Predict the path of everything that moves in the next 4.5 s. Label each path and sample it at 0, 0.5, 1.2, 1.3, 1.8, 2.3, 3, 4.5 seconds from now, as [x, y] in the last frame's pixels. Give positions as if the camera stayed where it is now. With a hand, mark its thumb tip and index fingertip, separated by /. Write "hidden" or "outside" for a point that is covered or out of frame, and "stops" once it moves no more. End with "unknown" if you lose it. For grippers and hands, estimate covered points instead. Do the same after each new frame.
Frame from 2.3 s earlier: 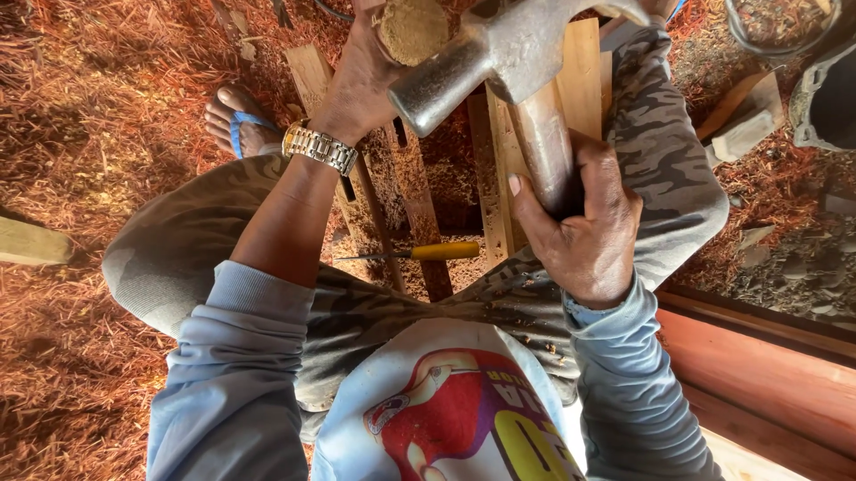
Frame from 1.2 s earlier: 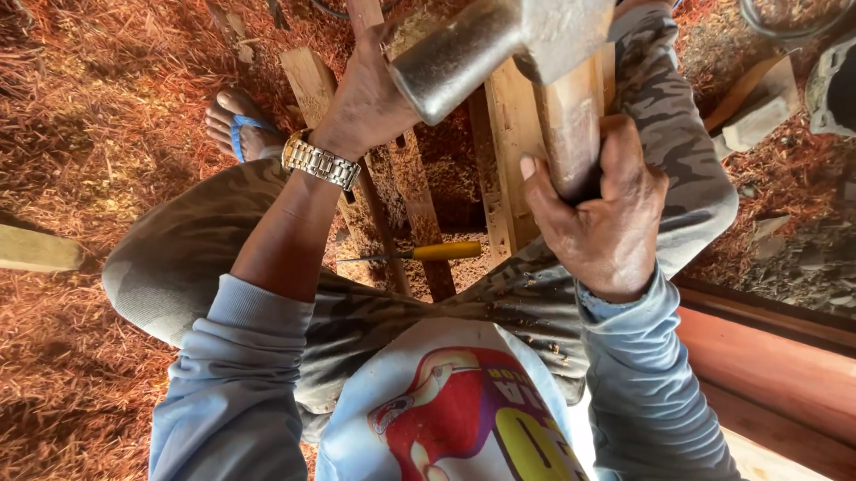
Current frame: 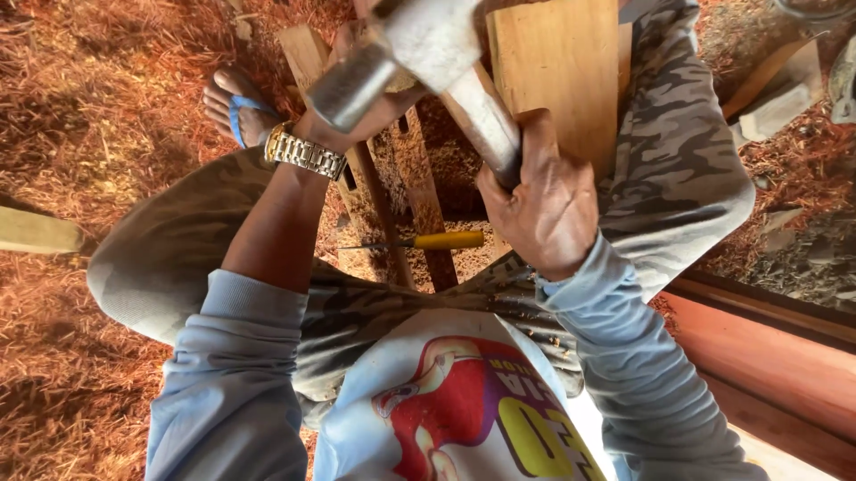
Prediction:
claw hammer with wooden handle: [459, 83] [437, 89] [414, 108] [403, 123] [407, 122] [403, 100] [462, 111] [530, 149]
chisel with round wooden handle: [400, 80] [398, 90] [383, 110] [374, 129] [383, 125] [376, 106] [429, 196] [434, 91]
left hand: [425, 116]/[427, 82] [427, 98]/[418, 43] [374, 57]/[399, 57] [384, 63]/[403, 61] [408, 107]/[401, 73] [405, 117]/[404, 90] [440, 194]/[444, 175] [450, 150]/[461, 106]
right hand: [495, 159]/[524, 133] [488, 171]/[510, 124] [473, 163]/[511, 145] [468, 180]/[478, 155] [465, 177]/[473, 146] [466, 167]/[473, 140] [485, 177]/[499, 161] [531, 212]/[569, 210]

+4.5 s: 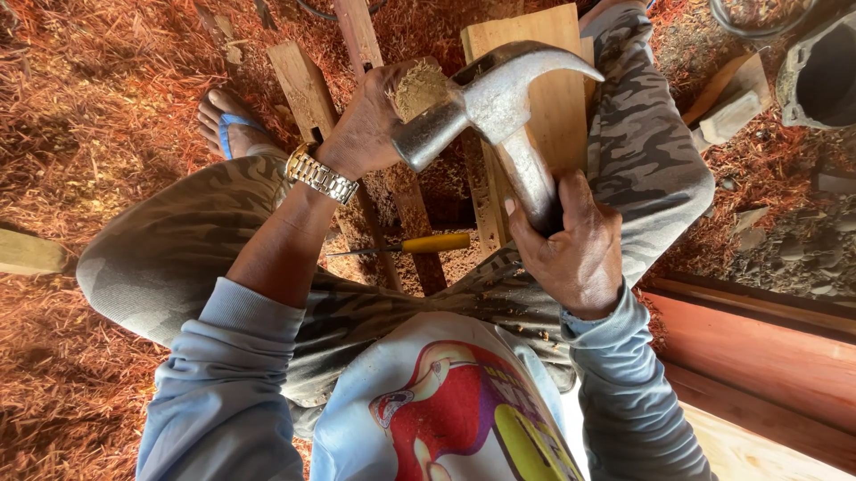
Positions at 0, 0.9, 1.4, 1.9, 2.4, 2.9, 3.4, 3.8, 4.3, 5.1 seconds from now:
claw hammer with wooden handle: [511, 139] [504, 135] [461, 129] [444, 125] [438, 138] [425, 147] [422, 153] [428, 151] [475, 118] [461, 124]
chisel with round wooden handle: [419, 91] [412, 87] [377, 95] [399, 134] [404, 147] [396, 157] [393, 157] [397, 149] [397, 62] [380, 82]
left hand: [437, 148]/[446, 104] [431, 136]/[403, 68] [422, 147]/[409, 90] [393, 104]/[417, 88] [380, 106]/[407, 105] [388, 114]/[406, 122] [416, 160]/[414, 110] [403, 111]/[400, 94] [426, 114]/[410, 47] [408, 108]/[394, 62]
right hand: [514, 201]/[550, 198] [510, 196]/[547, 188] [493, 191]/[517, 166] [486, 189]/[518, 138] [480, 200]/[499, 161] [471, 199]/[491, 159] [466, 206]/[485, 172] [467, 205]/[482, 180] [496, 189]/[529, 162] [490, 175]/[507, 158]

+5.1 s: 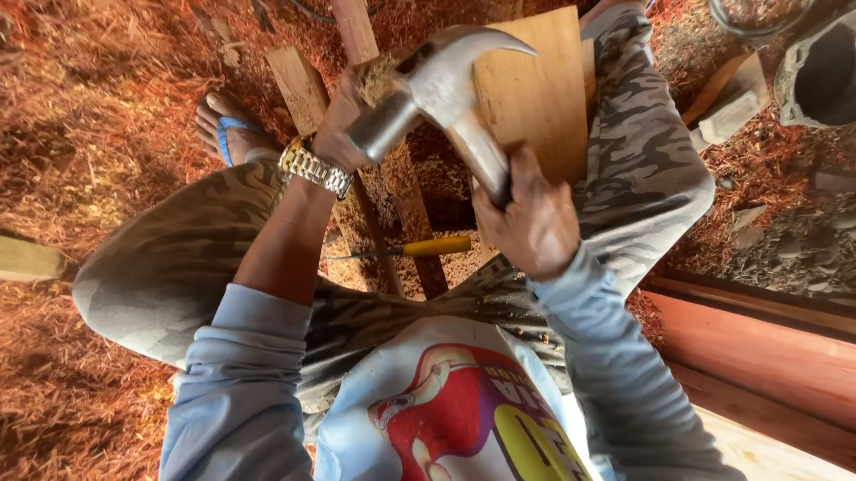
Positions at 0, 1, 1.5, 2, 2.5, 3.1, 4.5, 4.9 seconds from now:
claw hammer with wooden handle: [460, 123] [402, 119] [433, 112] [593, 148] [583, 167] [552, 157] [472, 129] [472, 129]
chisel with round wooden handle: [379, 81] [379, 126] [404, 159] [455, 131] [425, 100] [336, 71] [374, 62] [377, 62]
left hand: [407, 107]/[393, 62] [414, 118]/[415, 100] [421, 188]/[409, 115] [456, 129]/[448, 94] [441, 157]/[430, 117] [386, 86]/[359, 42] [421, 79]/[347, 27] [423, 83]/[350, 29]
right hand: [490, 174]/[506, 158] [456, 177]/[467, 143] [476, 177]/[490, 152] [559, 212]/[585, 213] [553, 232]/[584, 230] [534, 227]/[570, 211] [483, 199]/[512, 149] [484, 198]/[514, 147]

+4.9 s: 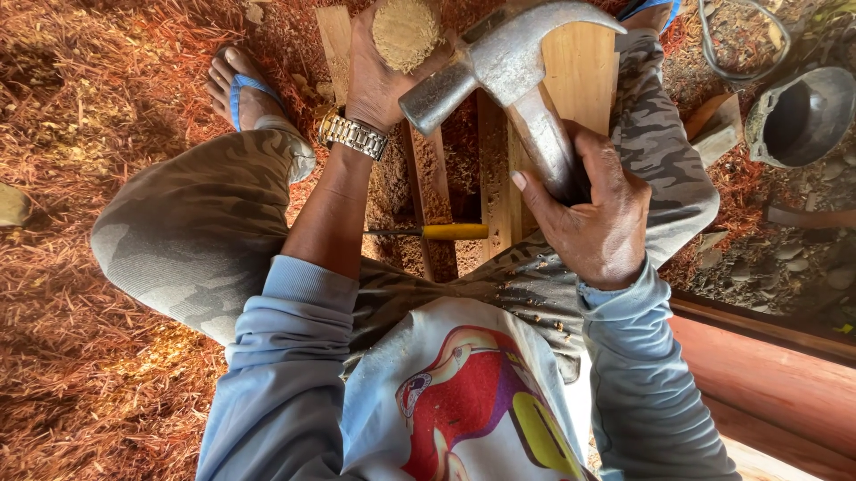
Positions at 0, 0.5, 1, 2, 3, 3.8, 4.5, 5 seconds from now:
claw hammer with wooden handle: [524, 103] [514, 97] [447, 52] [516, 34] [458, 64] [451, 73] [500, 122] [532, 97]
chisel with round wooden handle: [405, 35] [409, 38] [414, 59] [458, 35] [423, 69] [409, 80] [415, 72] [408, 54]
left hand: [448, 64]/outside [448, 85]/[385, 3] [450, 56]/[444, 28] [440, 55]/[469, 27] [441, 33]/[445, 15] [441, 82]/[433, 52] [420, 41]/[406, 6] [396, 26]/[423, 16]
right hand: [523, 175]/[565, 125] [518, 169]/[560, 119] [495, 128]/[513, 54] [517, 104]/[555, 48] [511, 140]/[526, 63] [502, 145]/[514, 86] [522, 176]/[551, 153] [531, 163]/[569, 145]

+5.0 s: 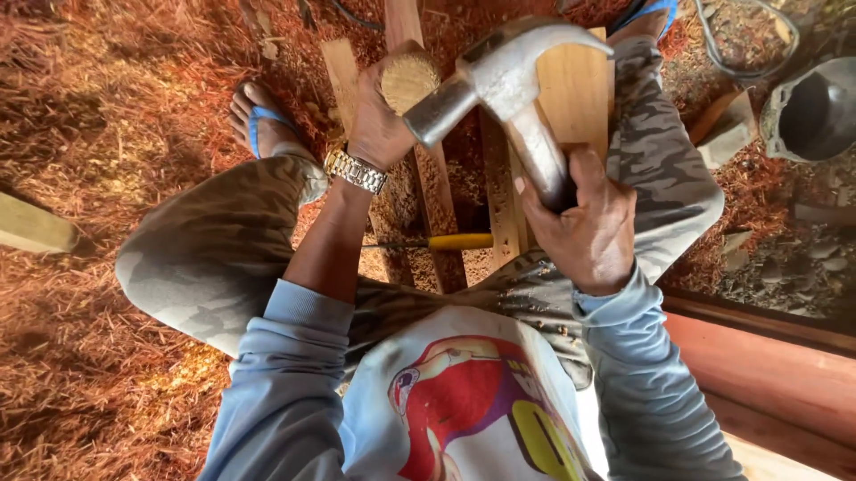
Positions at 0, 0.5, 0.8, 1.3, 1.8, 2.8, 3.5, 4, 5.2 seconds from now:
claw hammer with wooden handle: [519, 116] [509, 131] [489, 113] [451, 92] [458, 97] [459, 93] [488, 58] [516, 59] [456, 94]
chisel with round wooden handle: [408, 83] [414, 87] [406, 76] [418, 101] [433, 105] [430, 100] [432, 74] [437, 75] [423, 101]
left hand: [395, 59]/[421, 47] [427, 92]/[432, 62] [419, 87]/[423, 65] [454, 112]/[429, 74] [442, 82]/[438, 61] [457, 104]/[448, 80] [469, 96]/[450, 59] [451, 114]/[444, 98] [445, 113]/[439, 97]
right hand: [523, 178]/[558, 160] [519, 188]/[551, 165] [511, 176]/[540, 140] [500, 161]/[504, 95] [511, 165]/[520, 99] [511, 153]/[531, 121] [514, 158]/[529, 100] [526, 153]/[546, 105] [492, 162]/[504, 114]

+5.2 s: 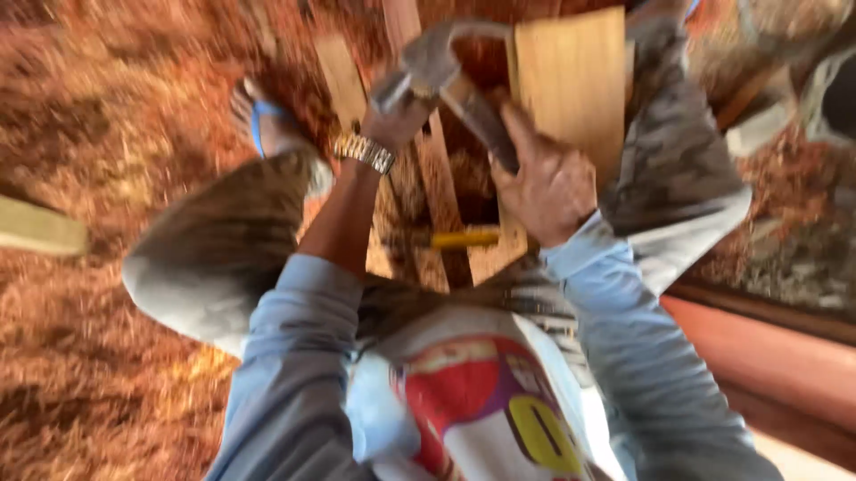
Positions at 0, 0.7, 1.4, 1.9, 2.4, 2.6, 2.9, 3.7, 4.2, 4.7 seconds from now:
claw hammer with wooden handle: [455, 88] [495, 142] [536, 170] [531, 178] [466, 159] [444, 162] [457, 159] [466, 149] [469, 149] [485, 150]
chisel with round wooden handle: [423, 91] [409, 60] [394, 137] [414, 129] [427, 143] [423, 141] [451, 115] [438, 136] [441, 138] [454, 145]
left hand: [446, 103]/[440, 85] [393, 43]/[407, 23] [435, 136]/[410, 102] [460, 148]/[432, 97] [427, 124]/[432, 102] [450, 129]/[449, 111] [464, 125]/[472, 100] [456, 128]/[454, 102] [477, 134]/[463, 100] [413, 88]/[450, 80]
right hand: [495, 160]/[507, 109] [521, 193]/[551, 184] [529, 226]/[575, 218] [530, 233]/[575, 226] [518, 211]/[541, 197] [508, 224]/[528, 197] [510, 220]/[533, 190] [511, 216]/[539, 173] [506, 217]/[534, 179] [514, 211]/[552, 173]

